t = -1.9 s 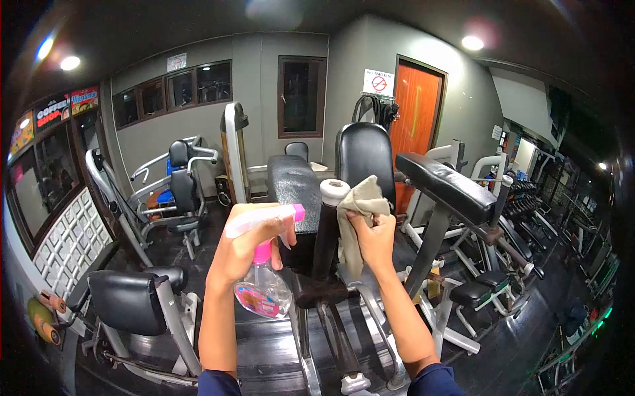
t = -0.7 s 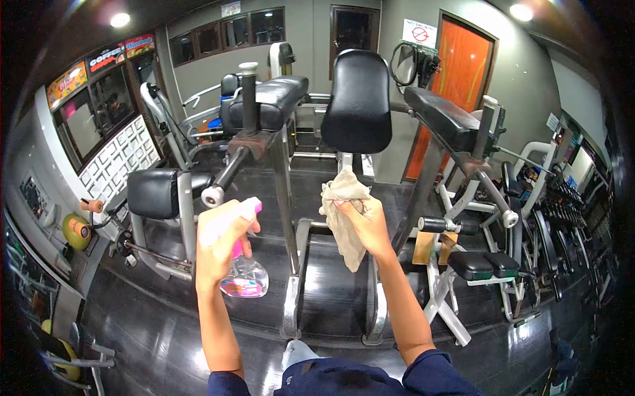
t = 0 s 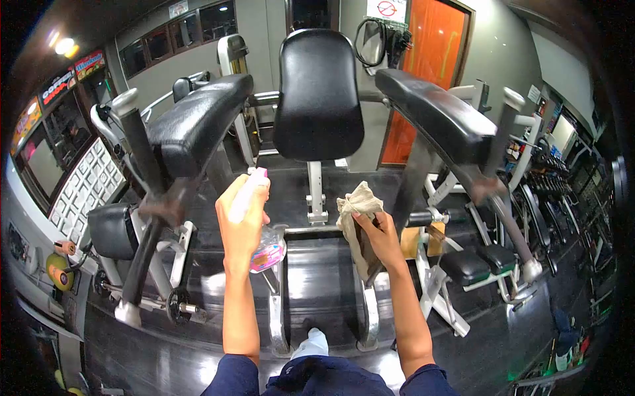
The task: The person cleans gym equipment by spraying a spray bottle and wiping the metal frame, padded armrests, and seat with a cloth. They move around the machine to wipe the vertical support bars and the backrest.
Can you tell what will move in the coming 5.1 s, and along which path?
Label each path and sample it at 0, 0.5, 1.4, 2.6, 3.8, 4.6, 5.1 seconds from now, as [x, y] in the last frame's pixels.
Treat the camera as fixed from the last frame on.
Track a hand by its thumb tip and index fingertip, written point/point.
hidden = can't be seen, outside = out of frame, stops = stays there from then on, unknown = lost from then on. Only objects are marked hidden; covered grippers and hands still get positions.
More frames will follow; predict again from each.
clear spray bottle with pink nozzle: [264, 236] [255, 120] [255, 107] [253, 106] [247, 139] [245, 163] [237, 167]
beige cleaning cloth: [359, 220] [299, 143] [251, 79] [253, 91] [241, 99] [231, 131] [231, 129]
left hand: [263, 180]/[267, 189] [259, 100]/[253, 110] [261, 99]/[255, 103] [257, 96]/[252, 104] [235, 121]/[230, 137] [228, 145]/[223, 162] [220, 148]/[220, 163]
right hand: [355, 210]/[351, 207] [294, 138]/[292, 137] [249, 85]/[254, 72] [249, 96]/[251, 86] [240, 103]/[242, 88] [232, 133]/[228, 112] [227, 135]/[224, 115]

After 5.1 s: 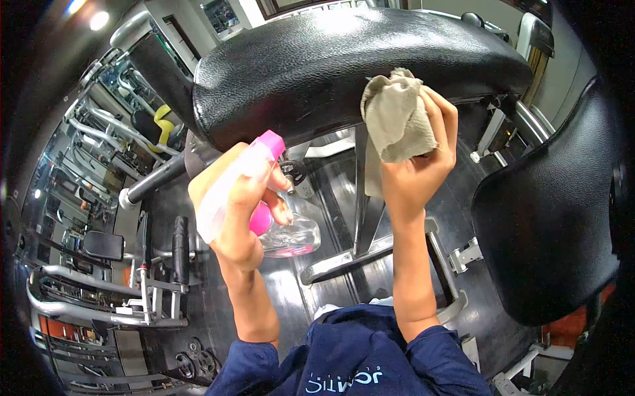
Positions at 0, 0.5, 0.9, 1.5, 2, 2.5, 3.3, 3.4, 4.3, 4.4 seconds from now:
clear spray bottle with pink nozzle: [262, 216] [195, 236] [178, 254] [197, 242] [179, 245] [200, 234] [276, 213] [286, 209] [394, 170] [394, 166]
beige cleaning cloth: [395, 119] [347, 127] [265, 171] [261, 204] [238, 192] [254, 191] [315, 166] [327, 166] [454, 121] [465, 119]
left hand: [246, 165]/[277, 170] [168, 201]/[209, 196] [153, 222]/[192, 212] [193, 211]/[206, 217] [165, 223]/[188, 220] [180, 218]/[207, 210] [266, 186]/[285, 189] [277, 182]/[295, 186] [402, 151]/[400, 159] [402, 147]/[398, 154]
right hand: [382, 120]/[401, 82] [336, 129]/[353, 84] [276, 162]/[268, 128] [268, 199]/[265, 180] [254, 193]/[239, 161] [267, 188]/[265, 162] [332, 159]/[335, 133] [341, 159]/[343, 133] [457, 117]/[468, 112] [462, 113]/[472, 110]

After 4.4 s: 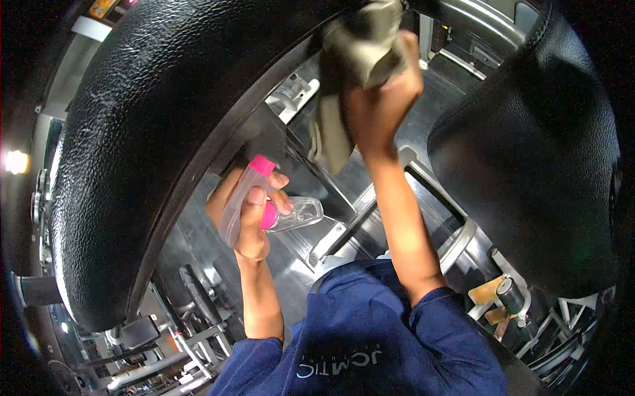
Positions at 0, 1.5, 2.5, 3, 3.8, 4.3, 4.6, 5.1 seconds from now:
clear spray bottle with pink nozzle: [269, 210] [225, 261] [227, 272] [236, 266] [244, 257] [232, 271] [232, 272] [254, 250]
beige cleaning cloth: [357, 54] [296, 178] [299, 208] [312, 191] [339, 172] [316, 208] [289, 207] [319, 185]
left hand: [256, 187]/[276, 175] [212, 233]/[225, 230] [210, 247]/[231, 238] [226, 238]/[242, 239] [239, 229]/[252, 232] [232, 249]/[243, 252] [232, 250]/[244, 254] [254, 224]/[266, 230]
right hand: [347, 49]/[360, 35] [299, 176]/[306, 152] [301, 204]/[298, 184] [311, 186]/[318, 163] [332, 175]/[339, 167] [313, 203]/[324, 193] [288, 204]/[307, 192] [319, 188]/[330, 169]

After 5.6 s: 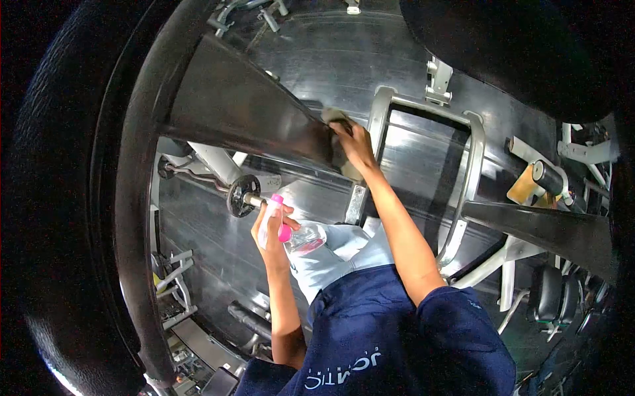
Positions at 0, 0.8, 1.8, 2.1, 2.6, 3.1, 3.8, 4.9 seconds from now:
clear spray bottle with pink nozzle: [288, 232] [303, 217] [325, 209] [324, 208] [329, 207] [335, 204] [338, 214] [325, 285]
beige cleaning cloth: [339, 129] [333, 165] [360, 156] [343, 174] [357, 166] [361, 183] [389, 186] [505, 263]
left hand: [273, 206]/[288, 205] [291, 196]/[303, 197] [324, 195]/[324, 189] [321, 196]/[322, 191] [330, 198]/[329, 194] [335, 196]/[338, 192] [342, 205]/[345, 202] [298, 239]/[346, 184]
right hand: [331, 120]/[330, 117] [331, 163]/[341, 147] [356, 156]/[358, 154] [341, 173]/[347, 159] [358, 157]/[359, 154] [357, 171]/[356, 169] [400, 168]/[387, 166] [510, 253]/[542, 217]

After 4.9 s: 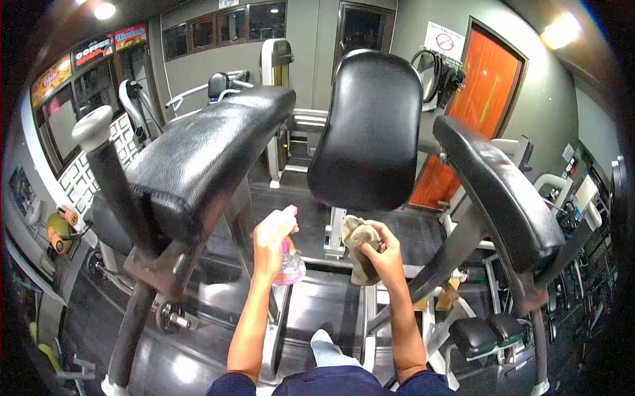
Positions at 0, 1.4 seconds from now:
clear spray bottle with pink nozzle: [288, 255] [287, 158]
beige cleaning cloth: [361, 247] [329, 104]
left hand: [289, 215]/[297, 212] [291, 144]/[292, 149]
right hand: [359, 241]/[364, 222] [301, 117]/[302, 115]

